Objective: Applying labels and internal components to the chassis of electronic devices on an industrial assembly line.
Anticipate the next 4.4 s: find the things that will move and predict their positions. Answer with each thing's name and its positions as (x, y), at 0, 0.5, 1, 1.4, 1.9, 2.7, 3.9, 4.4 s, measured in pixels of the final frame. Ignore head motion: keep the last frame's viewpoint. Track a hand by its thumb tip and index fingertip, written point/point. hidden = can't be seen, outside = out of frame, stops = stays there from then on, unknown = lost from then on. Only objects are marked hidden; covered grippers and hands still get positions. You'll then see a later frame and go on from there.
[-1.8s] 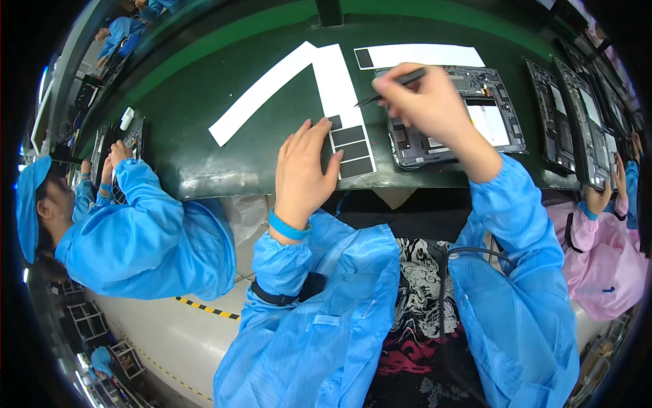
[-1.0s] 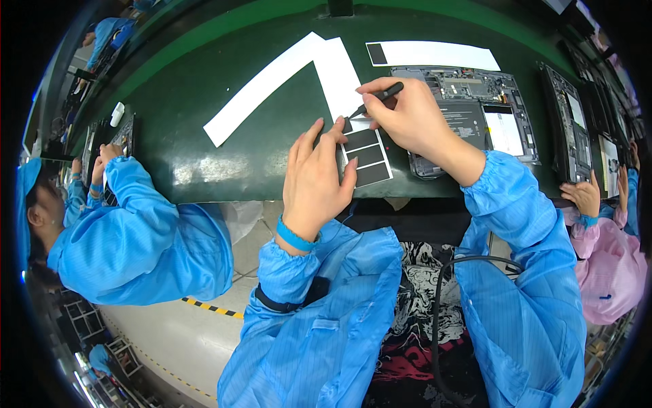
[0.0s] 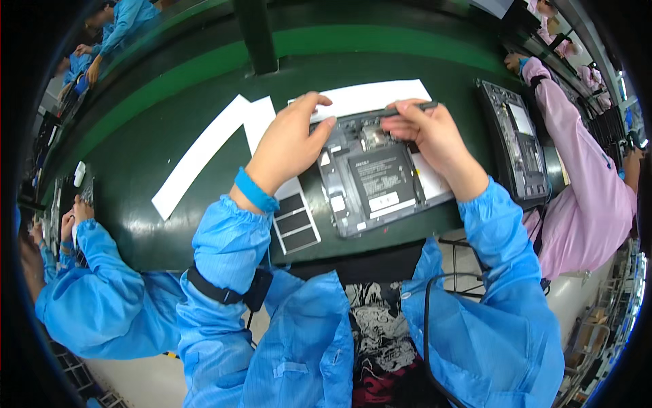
black tweezers: (403, 110) (402, 118) (403, 119) (402, 118) (398, 118) (410, 108) (397, 118) (454, 101)
small black adhesive patch: (364, 124) (360, 133) (362, 134) (363, 134) (358, 135) (351, 135) stops
left hand: (331, 125)/(327, 108) (329, 125)/(322, 120) (331, 130)/(324, 123) (352, 158)/(360, 130) (354, 165)/(361, 138) (305, 163)/(308, 123) (282, 213)/(253, 163) (426, 170)/(427, 134)
right hand: (401, 104)/(390, 109) (399, 110)/(392, 115) (400, 111)/(393, 115) (398, 112)/(392, 115) (396, 112)/(390, 114) (412, 92)/(399, 102) (381, 111)/(372, 111) (454, 92)/(447, 92)

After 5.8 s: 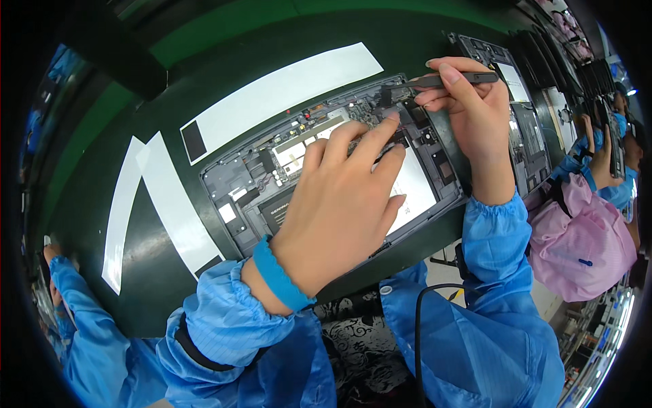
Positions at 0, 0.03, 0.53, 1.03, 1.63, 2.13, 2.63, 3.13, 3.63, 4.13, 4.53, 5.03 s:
black tweezers: (442, 82) (441, 81) (423, 87) (424, 89) (420, 88) (416, 89) (418, 89) (425, 80) (416, 71) (416, 70) (418, 76) (422, 89)
small black adhesive patch: (385, 97) (384, 98) (374, 115) (377, 116) (374, 114) (373, 115) (374, 111) (370, 112) (366, 113) stops
right hand: (447, 69)/(430, 60) (447, 68)/(429, 60) (426, 76)/(408, 74) (427, 76)/(414, 77) (421, 77)/(410, 77) (416, 79)/(406, 80) (417, 79)/(406, 81) (433, 63)/(412, 67) (462, 46)/(412, 60) (426, 53)/(411, 64) (420, 63)/(408, 69) (419, 75)/(408, 82)

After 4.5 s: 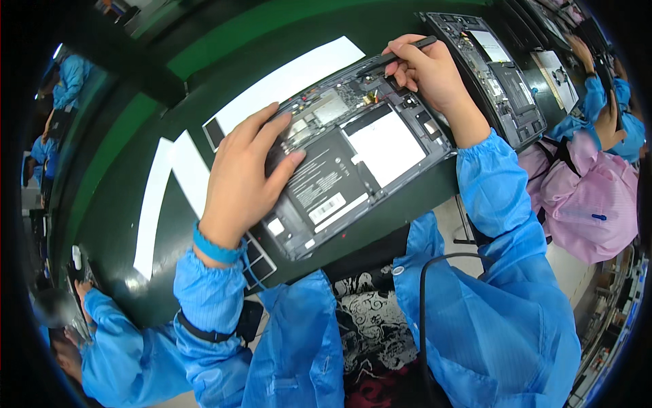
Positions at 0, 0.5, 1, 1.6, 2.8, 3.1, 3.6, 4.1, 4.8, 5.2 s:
black tweezers: (396, 55) (399, 64) (399, 68) (398, 76) (399, 69) (400, 68) (399, 67) (398, 67) (402, 69) (397, 68)
small black adhesive patch: (350, 94) (350, 94) (362, 96) (362, 93) (365, 95) (365, 94) (363, 92) (361, 91) (364, 93) (357, 91)
left hand: (290, 153)/(284, 116) (288, 166)/(285, 123) (280, 176)/(283, 130) (286, 176)/(283, 130) (284, 168)/(285, 126) unknown
right hand: (395, 44)/(387, 51) (393, 53)/(387, 61) (396, 54)/(385, 55) (400, 72)/(391, 53) (406, 52)/(387, 49) (406, 53)/(391, 51) (406, 55)/(394, 55) (407, 56)/(394, 55) (411, 58)/(402, 58) (393, 59)/(385, 65)

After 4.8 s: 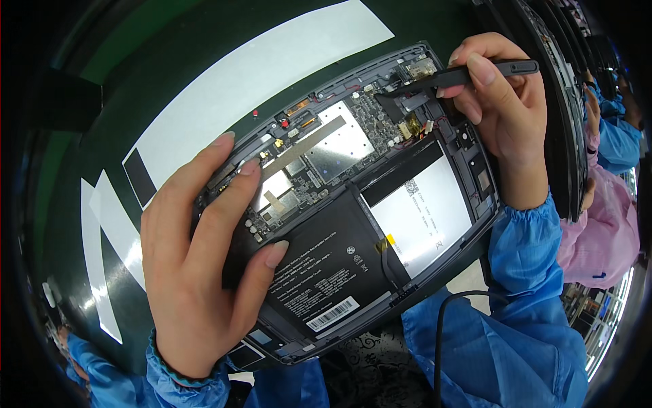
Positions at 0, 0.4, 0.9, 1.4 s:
black tweezers: (458, 76) (455, 75) (440, 64) (434, 45)
left hand: (248, 246)/(245, 172) (257, 241)/(241, 172) (359, 211)/(345, 119) (395, 169)/(365, 94)
right hand: (482, 65)/(458, 57) (455, 61)/(432, 62) (433, 56)/(418, 64) (429, 29)/(410, 37)

